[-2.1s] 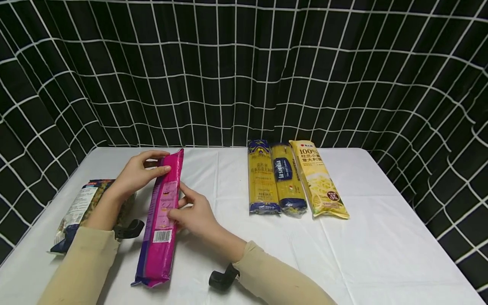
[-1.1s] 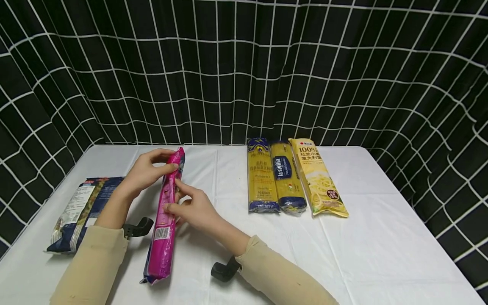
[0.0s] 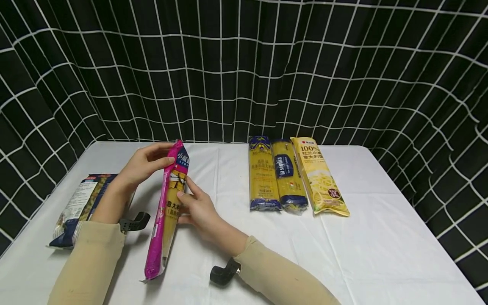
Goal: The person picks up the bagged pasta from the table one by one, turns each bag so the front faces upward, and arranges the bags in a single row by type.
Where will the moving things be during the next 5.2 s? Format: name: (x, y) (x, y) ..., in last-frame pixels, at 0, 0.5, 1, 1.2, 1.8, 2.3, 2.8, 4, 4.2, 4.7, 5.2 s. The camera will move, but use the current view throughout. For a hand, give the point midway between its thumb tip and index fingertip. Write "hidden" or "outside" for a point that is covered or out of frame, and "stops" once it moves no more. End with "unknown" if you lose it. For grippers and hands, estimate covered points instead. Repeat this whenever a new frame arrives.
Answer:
pink spaghetti packet: (168, 208) (181, 192) (195, 180) (198, 178) (204, 172) (222, 165) (235, 168) (233, 174) stops
left hand: (192, 152) (197, 151) (208, 159) (209, 156) (210, 150) (226, 145) (238, 151) (236, 159) (235, 161) (229, 164) (191, 163)
right hand: (198, 180) (211, 167) (226, 156) (229, 154) (238, 155) (249, 153) (258, 155) (255, 160) (255, 162) (260, 168) (229, 174)

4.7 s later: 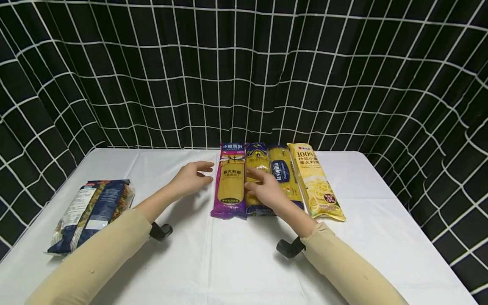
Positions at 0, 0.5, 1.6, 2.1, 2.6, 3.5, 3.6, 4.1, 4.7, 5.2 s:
blue Agnesi tricolor pasta bag: (91, 215) (91, 215) (91, 215) (95, 215) (96, 212) (114, 207) (115, 207) (119, 206) (122, 205) (123, 202)
left hand: (227, 169) (188, 168) (120, 178) (121, 179) (119, 176) (138, 173) (141, 172) (150, 166) (153, 167) (145, 163)
right hand: (257, 173) (226, 179) (145, 211) (138, 214) (137, 210) (145, 200) (146, 200) (143, 199) (140, 199) (161, 189)

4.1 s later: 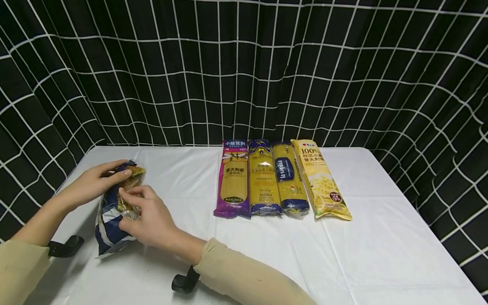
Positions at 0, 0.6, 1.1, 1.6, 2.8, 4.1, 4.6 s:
blue Agnesi tricolor pasta bag: (120, 208) (122, 207) (124, 204) (131, 200) (126, 201) (137, 198) (150, 190)
right hand: (145, 199) (141, 200) (162, 189) (169, 184) (162, 185) (181, 173) (187, 167)

